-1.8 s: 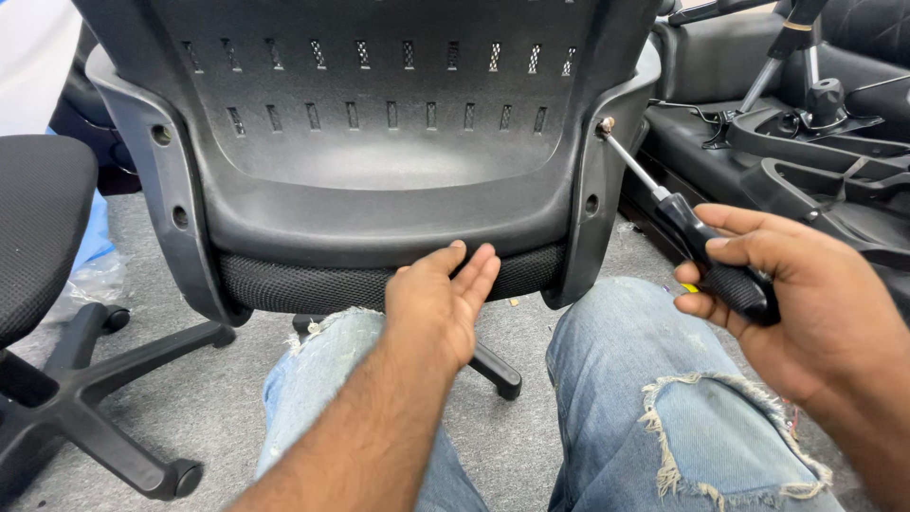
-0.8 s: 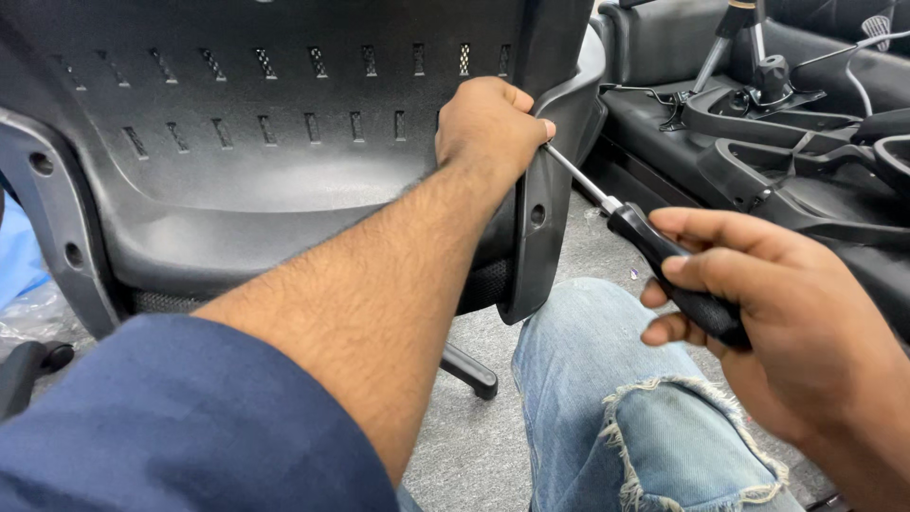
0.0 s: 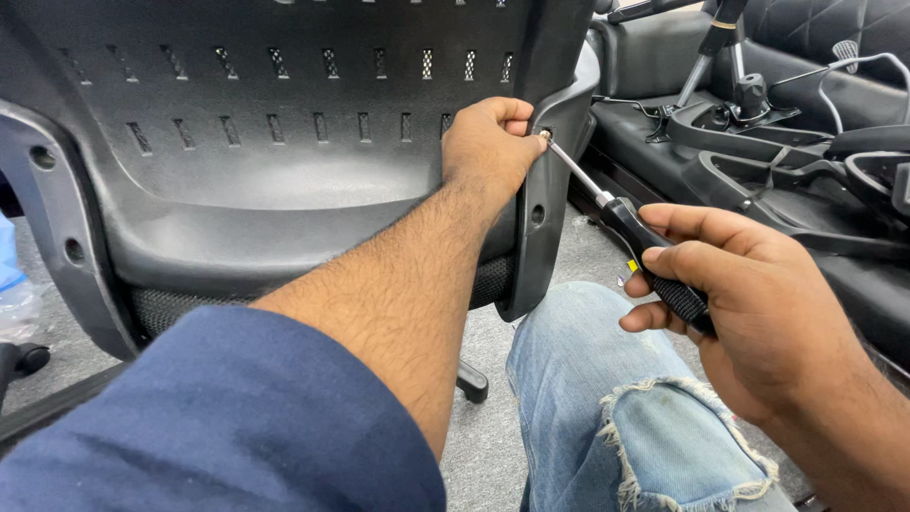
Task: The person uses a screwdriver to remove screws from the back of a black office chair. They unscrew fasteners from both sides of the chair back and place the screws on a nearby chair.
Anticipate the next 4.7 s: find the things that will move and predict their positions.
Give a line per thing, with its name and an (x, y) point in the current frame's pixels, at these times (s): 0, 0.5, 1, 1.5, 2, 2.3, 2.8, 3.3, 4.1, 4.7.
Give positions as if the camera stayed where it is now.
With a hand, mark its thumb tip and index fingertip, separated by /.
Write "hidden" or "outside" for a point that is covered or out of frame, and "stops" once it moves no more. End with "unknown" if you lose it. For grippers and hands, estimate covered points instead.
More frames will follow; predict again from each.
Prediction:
black-handled screwdriver: (630, 232) (628, 228) (629, 222) (628, 219) (619, 224) (618, 225) (623, 208) (644, 183) (624, 207) (644, 200)
black office chair with slotted backrest: (296, 168) (296, 168) (296, 168) (311, 179) (304, 173) (306, 172) (305, 172) (309, 177) (313, 166) (316, 170)
left hand: (543, 142)/(532, 114) (538, 148)/(530, 115) (438, 268)/(379, 288) (346, 263)/(345, 276) (320, 221)/(328, 258) (335, 236)/(339, 262) (322, 239)/(341, 267) (314, 231)/(325, 254) (343, 248)/(347, 262) (337, 245)/(339, 265)
right hand: (663, 249)/(640, 222) (647, 237)/(633, 212) (649, 239)/(650, 213) (616, 252)/(631, 211) (658, 205)/(622, 218) (631, 285)/(652, 221) (651, 208)/(633, 206) (660, 221)/(683, 181) (638, 236)/(649, 219) (641, 251)/(687, 198)

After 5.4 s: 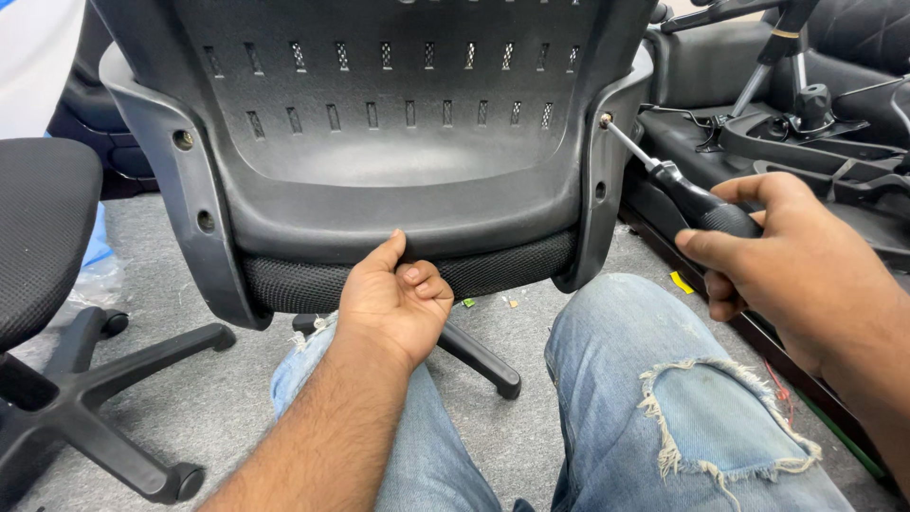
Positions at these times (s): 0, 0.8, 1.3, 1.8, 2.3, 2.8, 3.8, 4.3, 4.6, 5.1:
black-handled screwdriver: (687, 195) (691, 186) (684, 192) (683, 178) (679, 182) (639, 264) (693, 267) (620, 200) stops
black office chair with slotted backrest: (394, 152) (394, 152) (394, 151) (395, 152) (395, 156) (368, 159) (384, 160) (364, 155) (374, 154) (383, 149)
brass screw: (606, 121) (605, 121) (605, 121) (606, 121) (601, 123) (575, 147) hidden hidden (516, 146) (507, 151)
left hand: (397, 234)/(398, 252) (397, 235)/(402, 250) (398, 234)/(403, 249) (400, 236)/(403, 251) (407, 226)/(415, 247) (335, 231)/(352, 254) (565, 162)/(558, 156) (522, 165)/(523, 153) (604, 182)/(536, 163) (585, 209)/(530, 164)
right hand: (689, 244)/(721, 206) (742, 176)/(710, 198) (724, 191)/(706, 210) (700, 200)/(701, 184) (724, 177)/(708, 180) (666, 301)/(649, 294) (727, 327)/(700, 298) (586, 185)/(580, 184) (577, 195)/(546, 189) (586, 192)/(553, 187)

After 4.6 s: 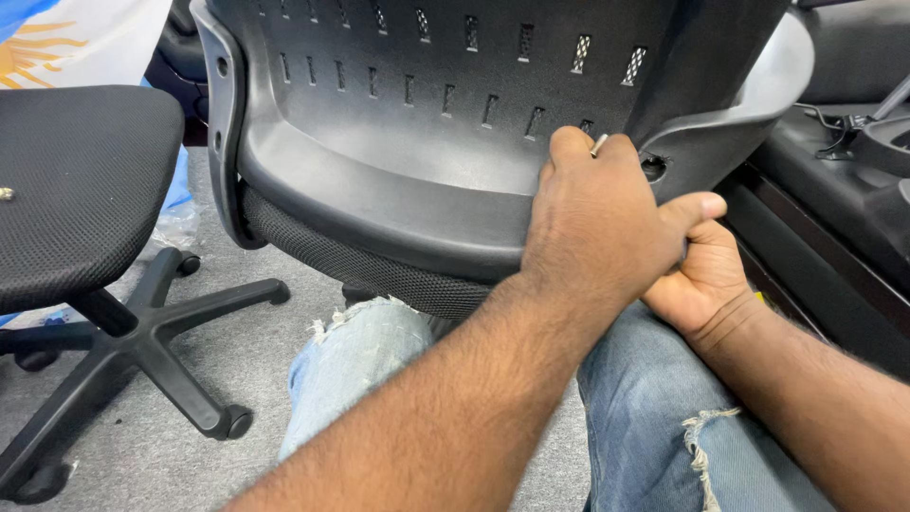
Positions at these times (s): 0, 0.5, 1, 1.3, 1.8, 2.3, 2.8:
black-handled screwdriver: (722, 221) (728, 224) (735, 229) (749, 197) (826, 104) (855, 90) (849, 83)
black office chair with slotted backrest: (427, 142) (438, 136) (412, 161) (395, 164) (392, 119) (373, 100) (386, 124)
brass screw: (599, 144) (586, 149) (574, 155) hidden hidden hidden hidden
left hand: (707, 202)/(619, 166) (674, 229)/(612, 167) (663, 246)/(589, 139) (536, 318)/(454, 287) (534, 221)/(469, 159) (550, 177)/(573, 135) (650, 223)/(648, 221)
right hand: (663, 206)/(625, 194) (676, 205)/(635, 193) (693, 211)/(680, 215) (698, 182)/(671, 180) (770, 96)/(737, 99) (794, 78)/(760, 93) (799, 61)/(762, 83)

